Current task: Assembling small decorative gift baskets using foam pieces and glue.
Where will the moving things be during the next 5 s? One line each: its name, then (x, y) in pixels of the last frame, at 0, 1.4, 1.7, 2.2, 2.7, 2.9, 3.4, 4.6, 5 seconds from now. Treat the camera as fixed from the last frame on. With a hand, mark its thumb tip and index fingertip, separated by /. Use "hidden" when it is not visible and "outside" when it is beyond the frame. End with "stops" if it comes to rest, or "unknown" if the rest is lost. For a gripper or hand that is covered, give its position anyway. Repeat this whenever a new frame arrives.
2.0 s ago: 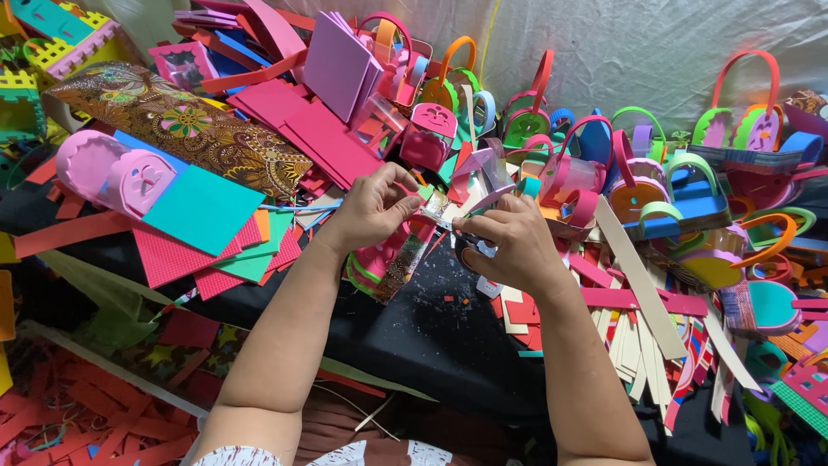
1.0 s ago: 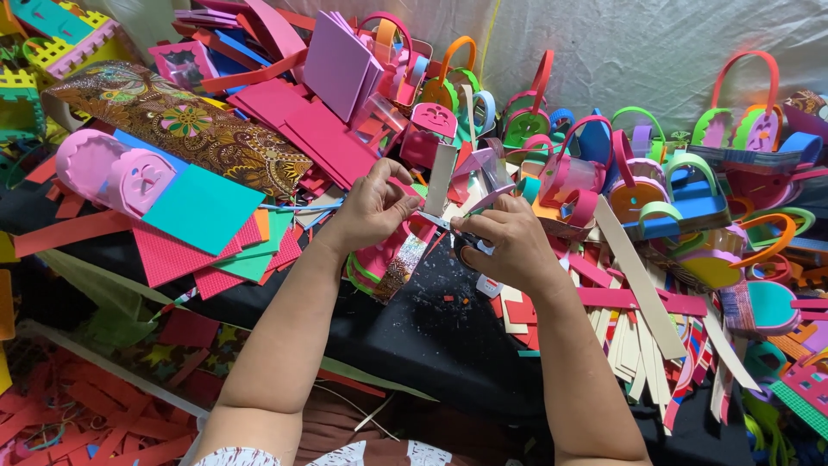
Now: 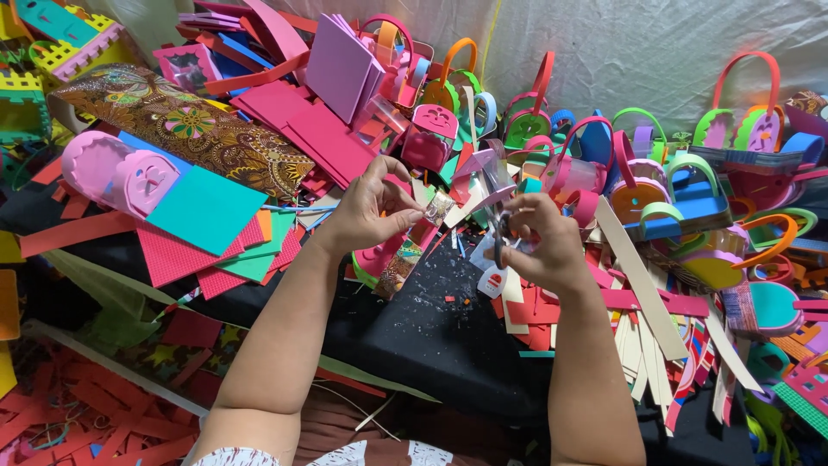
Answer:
pink foam basket with green trim and orange loop: (395, 249) (401, 272) (406, 277) (409, 266) (408, 271) stops
scissors with black and orange handles: (499, 237) (457, 323) stops
left hand: (419, 216)/(410, 180) (381, 295)/(336, 219) (356, 263)/(340, 236) (368, 235)/(364, 218) (393, 264)/(388, 206) (430, 254)/(427, 203) (429, 235)/(440, 210) stops
right hand: (495, 250)/(503, 203) (442, 301)/(451, 289) (471, 257)/(465, 252) (452, 254)/(457, 237) (427, 258)/(433, 211) (437, 240)/(440, 207) (440, 241)/(451, 196) (444, 242)/(459, 183) (440, 244)/(450, 188)

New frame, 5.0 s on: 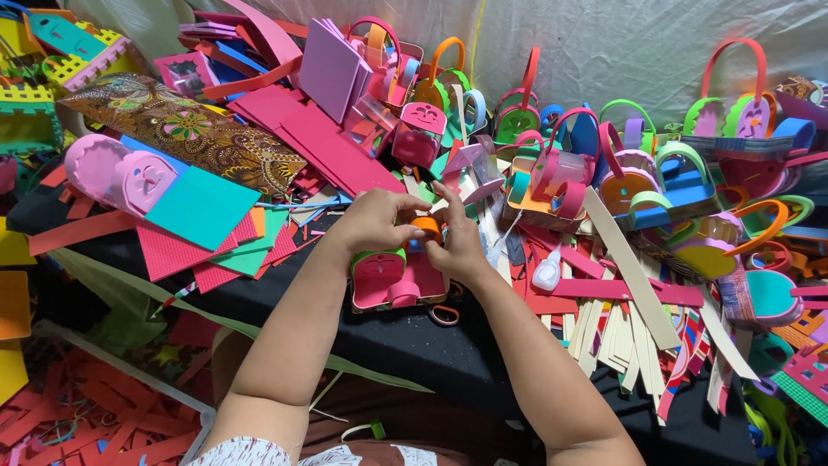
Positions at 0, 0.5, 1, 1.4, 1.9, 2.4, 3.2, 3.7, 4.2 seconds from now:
pink foam basket with green trim and orange loop: (399, 267) (397, 263) (395, 262) (424, 214) (422, 205) (421, 199) (421, 198) (418, 204) (411, 205)
left hand: (421, 229)/(428, 209) (347, 165)/(355, 154) (362, 169)/(373, 168) (356, 167)/(370, 153) (388, 195)/(392, 164) (398, 204)/(379, 169) (398, 210)/(374, 167) (386, 211)/(388, 157) (375, 189)/(392, 178)
right hand: (429, 238)/(437, 182) (436, 250)/(432, 223) (433, 258)/(433, 213) (457, 226)/(475, 188) (450, 215)/(469, 191) (480, 196)/(469, 176) (506, 192)/(481, 185) (471, 214)/(479, 202) (455, 227)/(478, 176)

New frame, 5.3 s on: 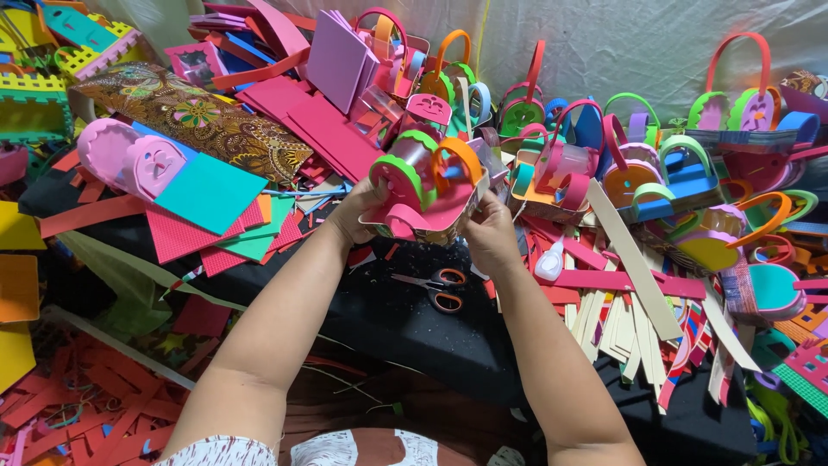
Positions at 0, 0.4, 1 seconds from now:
pink foam basket with green trim and orange loop: (422, 189) (416, 185) (411, 240)
left hand: (392, 168)/(405, 179) (390, 181)/(387, 156) (345, 162)/(377, 164)
right hand: (448, 208)/(460, 180) (494, 187)/(489, 171) (443, 236)/(463, 195)

